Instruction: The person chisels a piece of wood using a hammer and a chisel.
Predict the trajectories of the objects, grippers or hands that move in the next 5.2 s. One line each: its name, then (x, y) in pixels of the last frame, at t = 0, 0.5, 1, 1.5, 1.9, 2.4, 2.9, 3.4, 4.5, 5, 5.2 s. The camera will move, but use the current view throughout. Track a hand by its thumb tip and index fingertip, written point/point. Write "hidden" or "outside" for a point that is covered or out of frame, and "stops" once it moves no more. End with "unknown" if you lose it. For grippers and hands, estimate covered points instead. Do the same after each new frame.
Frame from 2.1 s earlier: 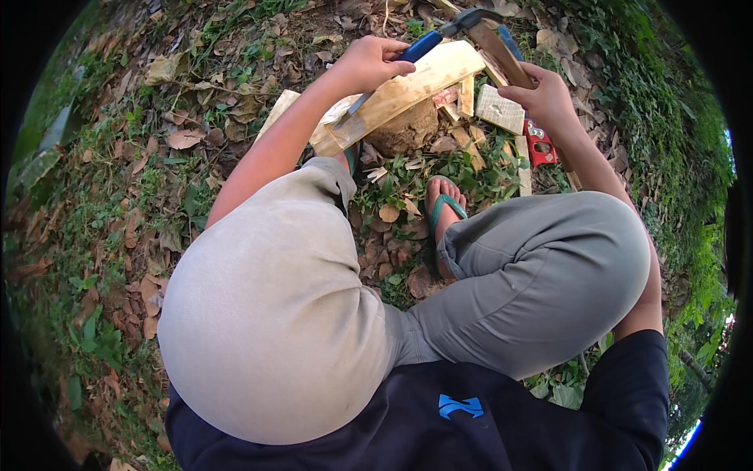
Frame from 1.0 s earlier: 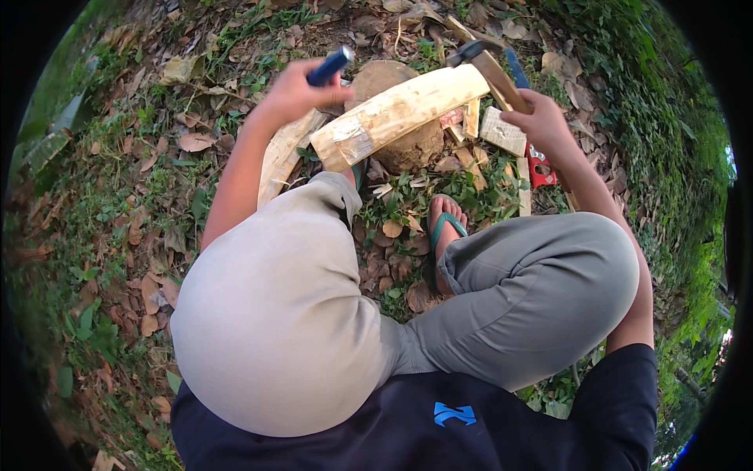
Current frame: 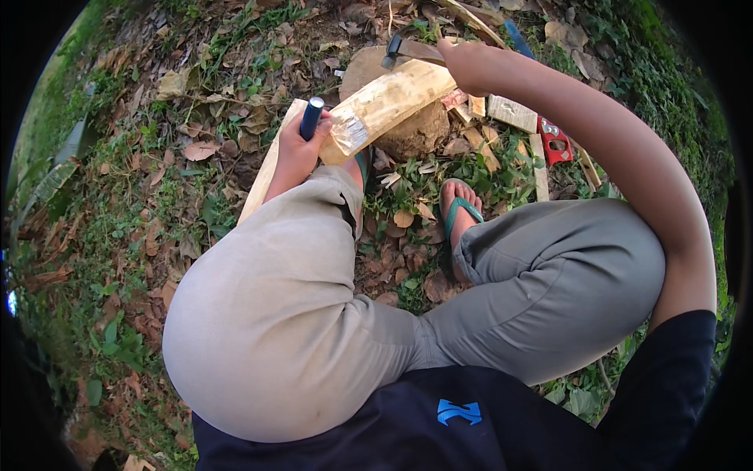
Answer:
blue-handled chisel: (308, 127) (292, 144) (276, 150) (245, 138) (294, 143) (331, 158) (318, 93) (379, 72) (373, 88) (363, 93) (367, 96)
claw hammer with wooden handle: (433, 55) (421, 55) (425, 57) (425, 56) (455, 63) (459, 58) (448, 55) (452, 67) stops
left hand: (331, 124)/(328, 120) (320, 136)/(317, 133) (291, 136)/(291, 130) (271, 131)/(261, 117) (322, 140)/(315, 135) (350, 160)/(342, 161) (323, 60)/(329, 66) (389, 25)/(379, 27) (370, 74)/(374, 56) (352, 75)/(358, 62) (361, 80)/(364, 64)
right hand: (468, 73)/(452, 56) (455, 77)/(443, 54) (465, 80)/(447, 58) (462, 77)/(446, 58) (439, 83)/(470, 87) (428, 80)/(458, 87) (418, 80)/(444, 83) (419, 81)/(443, 85) (419, 80)/(441, 73) (415, 79)/(440, 86) (416, 76)/(442, 85)

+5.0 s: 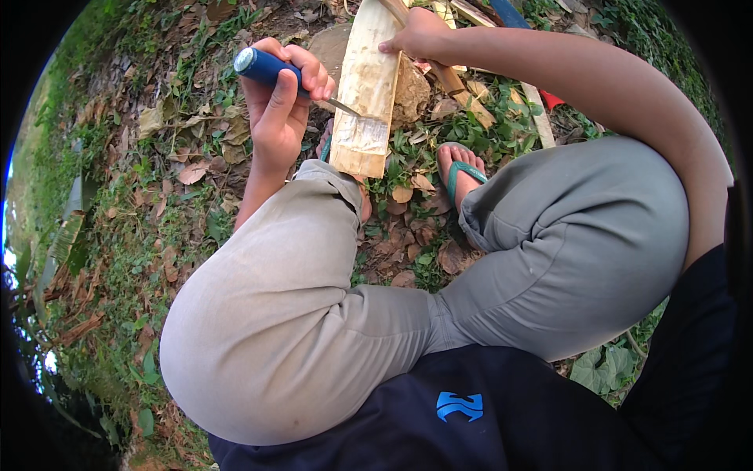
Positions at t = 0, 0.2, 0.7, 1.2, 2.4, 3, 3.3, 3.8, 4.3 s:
blue-handled chisel: (301, 86) (307, 87) (301, 93) (316, 96) (327, 88) (337, 56) (335, 51) (337, 52) (345, 46)
claw hammer with wooden handle: (414, 26) (414, 26) outside outside (353, 23) outside outside outside outside
left hand: (282, 72)/(287, 56) (293, 74)/(295, 55) (310, 86)/(315, 75) (335, 84)/(341, 75) (341, 74)/(351, 71) (356, 27)/(360, 31) (356, 19)/(357, 19) (357, 13)/(351, 19) (371, 13)/(362, 18)
right hand: (378, 50)/(407, 49) (378, 46)/(410, 48) outside (376, 22)/(457, 16) (421, 49)/(459, 35) outside outside outside outside

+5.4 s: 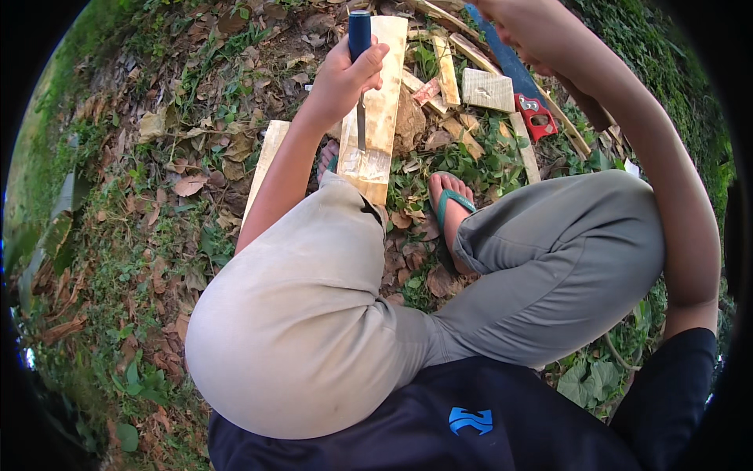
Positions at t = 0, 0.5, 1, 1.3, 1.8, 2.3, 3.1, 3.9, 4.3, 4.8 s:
blue-handled chisel: (360, 78) (362, 82) (361, 87) (363, 88) (365, 91) (358, 93) (357, 96) (360, 100) stops
claw hammer with wooden handle: (576, 97) (576, 102) (565, 104) (564, 107) (564, 113) (510, 11) (570, 109) (564, 116) (566, 120) (563, 125)
left hand: (388, 47)/(380, 51) (387, 53)/(380, 55) (387, 56)/(380, 61) (392, 59)/(385, 63) (393, 64)/(385, 67) (383, 61)/(374, 65) (384, 63)/(374, 66) (387, 67)/(376, 70) (387, 68)/(376, 73) (387, 74)/(375, 77)
right hand: outside/(472, 17) (450, 2)/(470, 27) (448, 2)/(472, 30) (445, 6)/(468, 30) (441, 12)/(459, 30) outside/(483, 4) (446, 4)/(463, 31) (441, 10)/(457, 32) (439, 20)/(459, 43) (428, 34)/(440, 32)

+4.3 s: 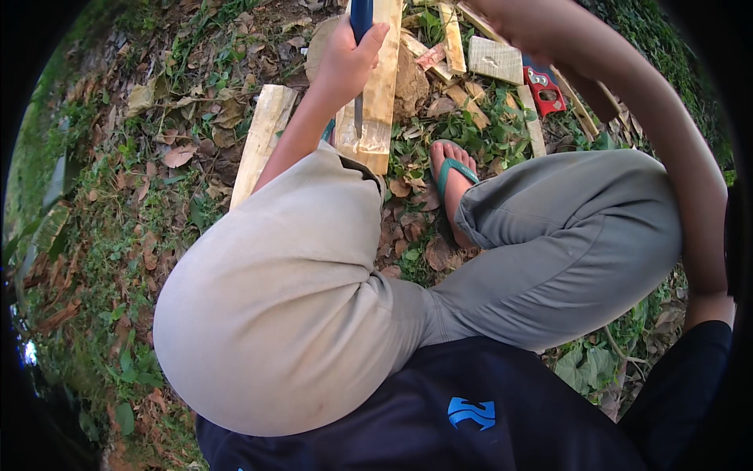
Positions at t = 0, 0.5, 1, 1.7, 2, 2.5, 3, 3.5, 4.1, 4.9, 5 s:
blue-handled chisel: (359, 64) (361, 65) (355, 68) (344, 75) (335, 57) (320, 73) (320, 73) (324, 74) (338, 59) (350, 53) (348, 52)
claw hammer with wooden handle: (586, 89) (582, 95) (577, 91) (580, 84) (590, 65) outside outside outside outside outside (599, 87)
left hand: (387, 27)/(375, 33) (386, 33)/(374, 36) (380, 34)/(368, 39) (371, 18)/(358, 28) (358, 3)/(344, 14) (338, 24)/(328, 35) (342, 32)/(331, 46) (347, 28)/(336, 40) (358, 9)/(344, 19) (372, 2)/(365, 6) (373, 3)/(368, 7)
right hand: outside outside outside/(461, 16) outside outside outside outside outside outside outside outside

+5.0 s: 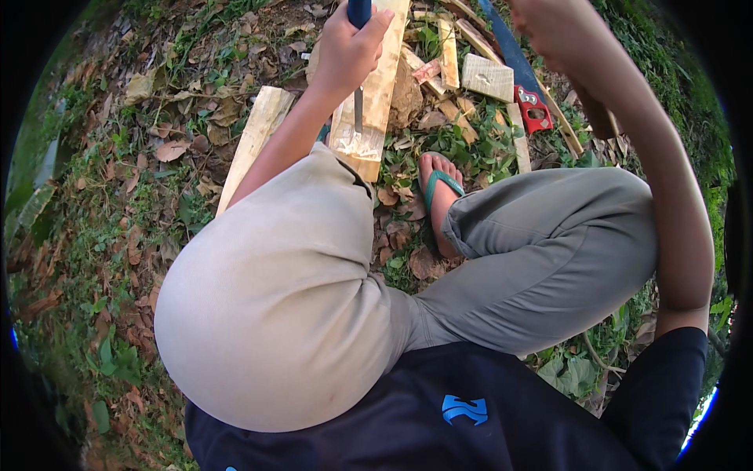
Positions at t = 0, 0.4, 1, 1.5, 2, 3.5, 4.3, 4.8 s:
blue-handled chisel: (359, 59) (367, 57) (369, 61) (370, 63) (371, 64) (369, 69) stops
claw hammer with wooden handle: (591, 110) (596, 109) (584, 103) (583, 107) (580, 105) (571, 117) (583, 108) (578, 104)
left hand: (388, 15)/(383, 18) (397, 11)/(397, 13) (400, 16)/(393, 22) (400, 18)/(394, 21) (400, 22)/(390, 19) (400, 27)/(385, 20) stops
right hand: outside outside/(478, 11) outside/(487, 5) outside/(481, 13) outside/(484, 14) outside/(485, 28) outside/(479, 20) outside/(488, 21)

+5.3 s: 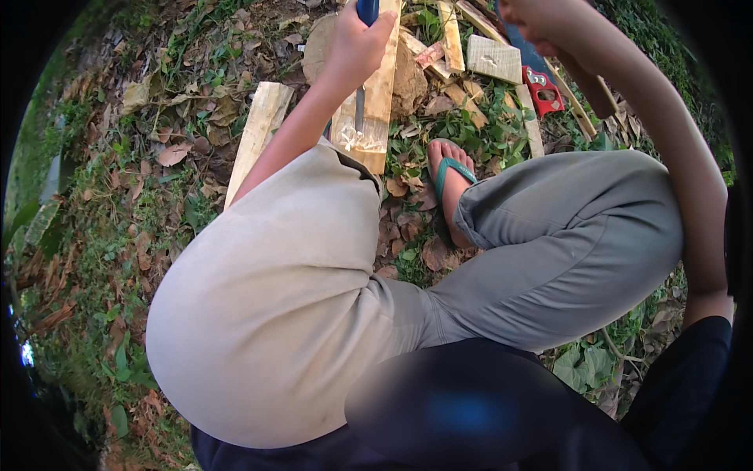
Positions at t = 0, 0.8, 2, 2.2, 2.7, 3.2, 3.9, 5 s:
blue-handled chisel: (362, 58) (364, 57) (333, 58) (330, 63) (335, 64) (332, 62) (339, 60) (361, 54)
claw hammer with wooden handle: (589, 86) (583, 78) (606, 79) (614, 85) outside outside outside (604, 100)
left hand: (388, 12)/(381, 2) (387, 21)/(378, 11) (353, 7)/(330, 15) (347, 13)/(324, 21) (351, 20)/(329, 24) (348, 15)/(329, 19) (360, 9)/(339, 10) (387, 9)/(368, 9)

